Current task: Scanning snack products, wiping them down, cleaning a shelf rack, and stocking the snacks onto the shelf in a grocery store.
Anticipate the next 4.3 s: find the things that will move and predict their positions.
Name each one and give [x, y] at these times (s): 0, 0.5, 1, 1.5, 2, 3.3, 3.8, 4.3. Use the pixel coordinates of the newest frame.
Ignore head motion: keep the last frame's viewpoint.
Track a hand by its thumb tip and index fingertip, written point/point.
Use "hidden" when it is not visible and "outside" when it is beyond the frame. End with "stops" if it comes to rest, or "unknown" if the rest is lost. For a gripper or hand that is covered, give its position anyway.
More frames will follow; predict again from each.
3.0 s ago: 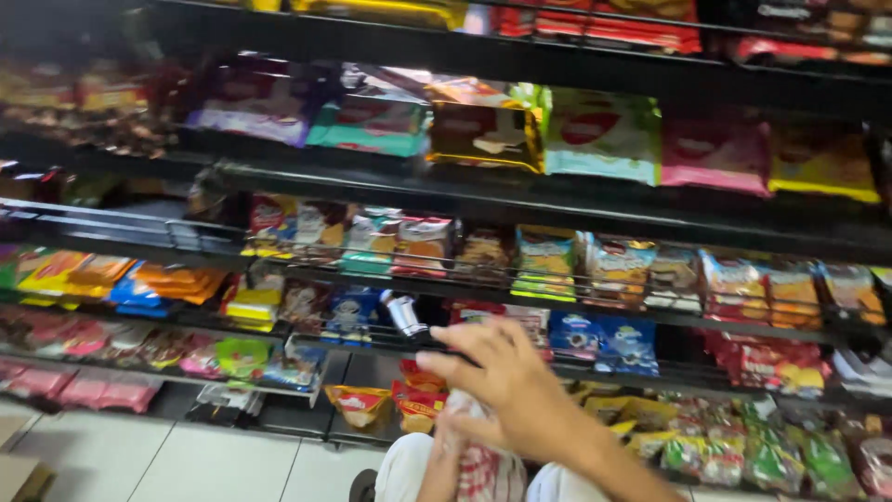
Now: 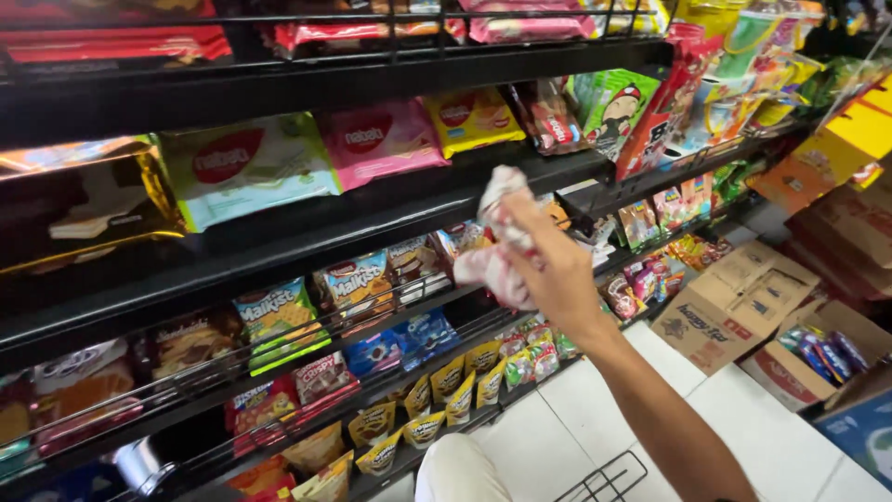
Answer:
white cloth with red stripes: [499, 244] [455, 227] [369, 263] [260, 315] [116, 398] outside outside outside
right hand: [511, 244]/[524, 194] [464, 183]/[455, 176] [352, 234]/[372, 217] [223, 309]/[210, 277] [64, 388]/[71, 356] outside outside outside

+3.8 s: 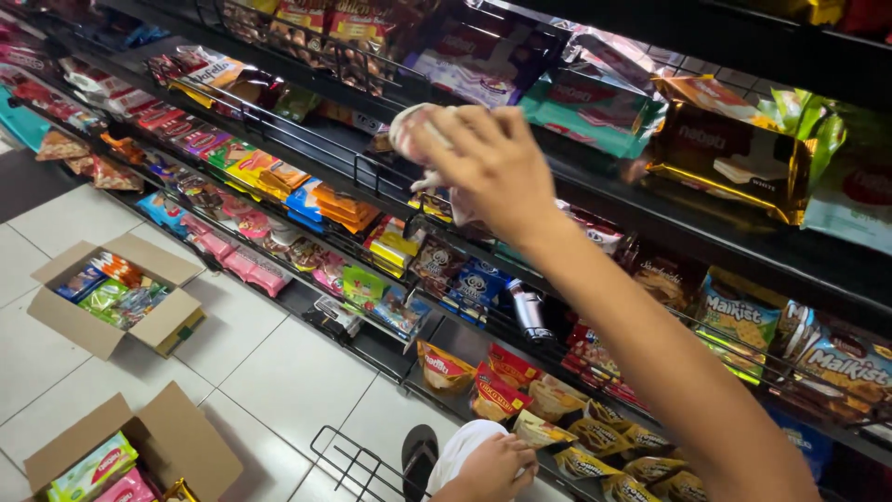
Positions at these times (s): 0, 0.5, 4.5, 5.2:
white cloth with red stripes: [425, 151] [452, 161] outside [578, 349]
left hand: [530, 478]/[528, 473] [533, 467]/[531, 463] [559, 464]/[559, 462] [571, 495]/[566, 489]
right hand: [435, 175]/[422, 129] [473, 189]/[461, 161] outside [599, 361]/[590, 312]

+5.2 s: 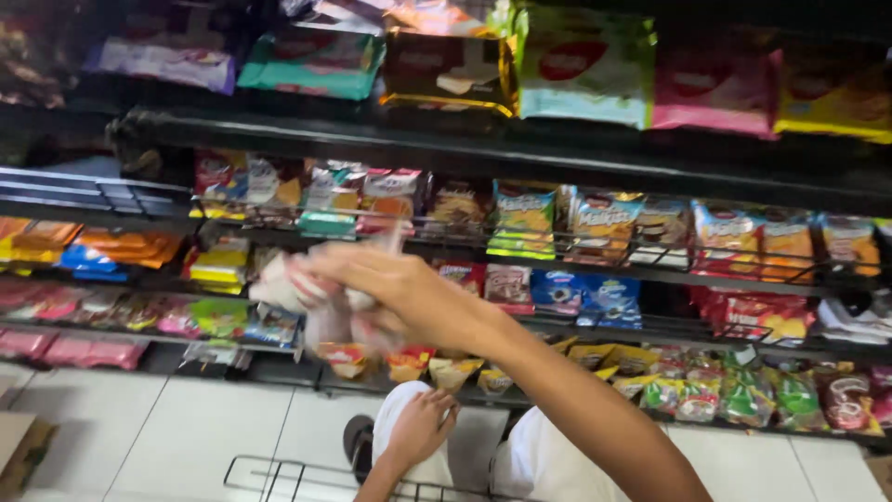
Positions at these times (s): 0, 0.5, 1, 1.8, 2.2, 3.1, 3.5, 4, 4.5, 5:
white cloth with red stripes: [323, 300] outside outside [569, 468] [729, 449] [733, 471] [731, 477] [739, 473] [723, 459] [591, 489]
long black wire shelf rail: [397, 489] outside [545, 469] [586, 459] [590, 473] hidden hidden hidden [615, 477] [614, 460]
left hand: [454, 415]/[450, 412] outside/[508, 490] [520, 475]/[540, 477] [554, 482]/outside [554, 490]/[558, 501] unknown
right hand: [351, 301]/[320, 263] [647, 471]/[644, 438] outside/[682, 486] [573, 478]/[581, 456] [728, 451]/[743, 440] [742, 472]/[757, 458] [726, 479]/[734, 456] [752, 477]/[767, 457] [729, 455]/[740, 439] [598, 499]/[604, 482]

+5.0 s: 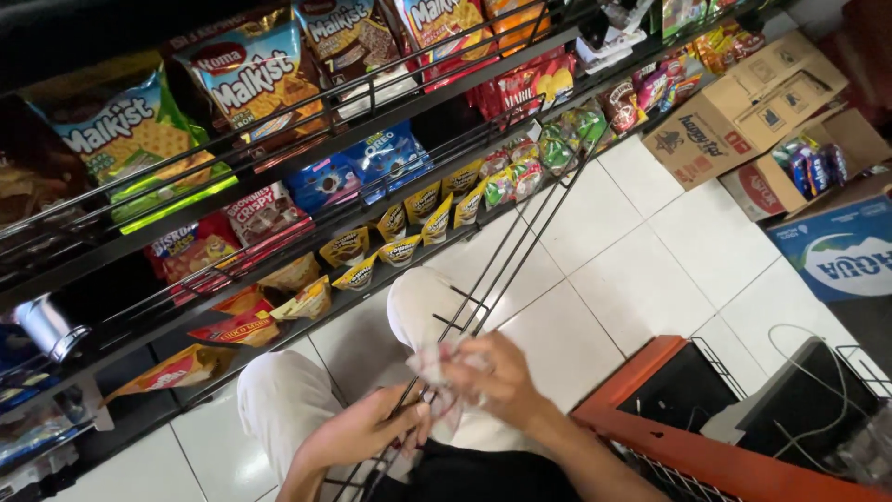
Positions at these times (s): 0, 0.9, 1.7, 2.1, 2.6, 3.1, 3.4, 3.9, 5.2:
white cloth with red stripes: [443, 374] [438, 366] [533, 283] [532, 271] [479, 305] [597, 262] [571, 270] [466, 311] [476, 336]
long black wire shelf rail: [457, 323] [370, 371] [381, 367] [385, 357] [394, 348] [420, 343] [416, 346] [386, 359] [450, 343]
left hand: [424, 408]/[422, 422] [378, 376]/[361, 367] [380, 370]/[362, 373] [380, 369]/[362, 366] [381, 367]/[364, 369] [375, 382]/[363, 361] [380, 383]/[366, 367] [396, 359]/[381, 361] [445, 366]/[434, 327]
right hand: [454, 375]/[449, 362] [458, 371]/[429, 337] [526, 281]/[524, 265] [529, 269]/[526, 254] [499, 300]/[490, 276] [602, 259]/[604, 228] [573, 264]/[571, 243] [472, 339]/[450, 298] [479, 360]/[466, 336]

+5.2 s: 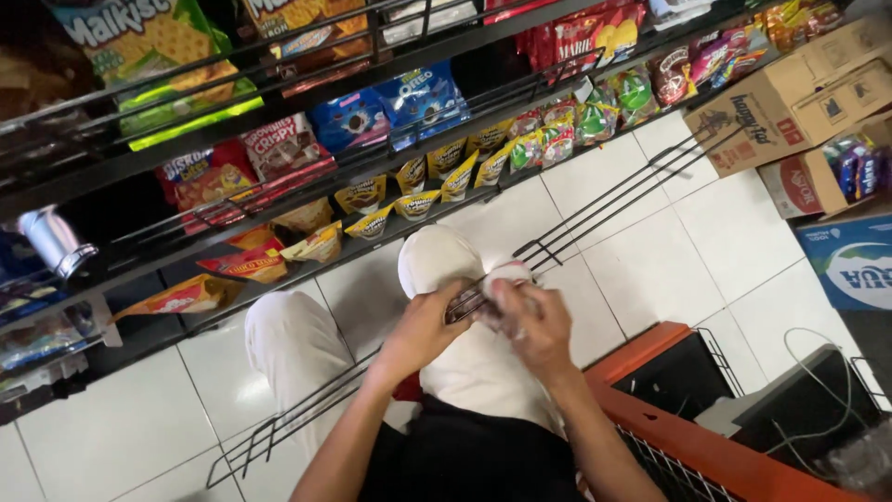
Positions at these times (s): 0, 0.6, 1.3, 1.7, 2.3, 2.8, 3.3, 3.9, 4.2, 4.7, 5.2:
white cloth with red stripes: [502, 293] [505, 296] [498, 290] [501, 291] [469, 303] [526, 278] [453, 333] [443, 363] [466, 335] [537, 298] [527, 320]
long black wire shelf rail: [474, 297] [438, 315] [420, 324] [426, 321] [467, 282] [479, 273] [479, 250] [486, 247] [485, 256] [514, 265] [520, 304]
left hand: [467, 320]/[458, 280] [477, 318]/[478, 272] [234, 422]/[191, 388] [183, 436]/[235, 420] [281, 392]/[334, 369] [305, 396]/[349, 366] [370, 359]/[375, 315] [385, 353]/[377, 314] [366, 371]/[373, 322] [383, 420]/[384, 361] [444, 478]/[450, 400]
right hand: [501, 318]/[493, 291] [505, 301]/[505, 270] [494, 301]/[491, 275] [496, 293]/[495, 269] [471, 310]/[461, 291] [528, 243]/[527, 233] [441, 364]/[420, 315] [417, 406]/[401, 375] [480, 311]/[464, 282] [568, 239]/[554, 238] [553, 260]/[537, 251]

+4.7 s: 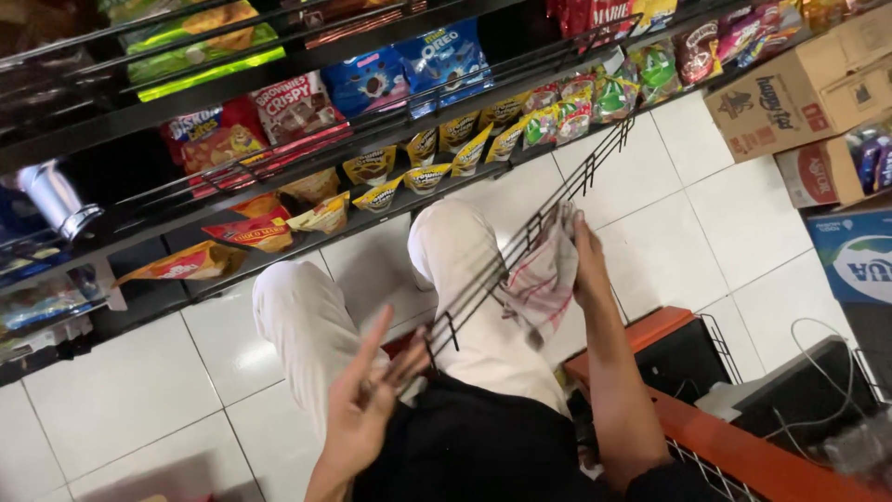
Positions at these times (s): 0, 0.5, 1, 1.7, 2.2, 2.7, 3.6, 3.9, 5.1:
white cloth with red stripes: [544, 276] [531, 298] [534, 292] [519, 292] [607, 220] [501, 236] [393, 343] [436, 296] [471, 422]
long black wire shelf rail: [527, 240] [530, 280] [540, 254] [516, 235] [501, 222] [507, 219] [510, 202] [506, 203] [499, 214]
left hand: [389, 389]/[391, 329] [449, 449]/[458, 373] [326, 321]/[379, 298] [330, 328]/[391, 299] [306, 339]/[366, 301] [320, 335]/[383, 298] [343, 320]/[397, 285] [330, 331]/[388, 293] [261, 340]/[342, 303]
right hand: [581, 218]/[565, 215] [563, 238]/[547, 228] [582, 235]/[569, 225] [527, 305]/[543, 253] [618, 229]/[635, 191] [513, 265]/[512, 222] [414, 383]/[386, 337] [457, 325]/[436, 289] [486, 466]/[456, 396]

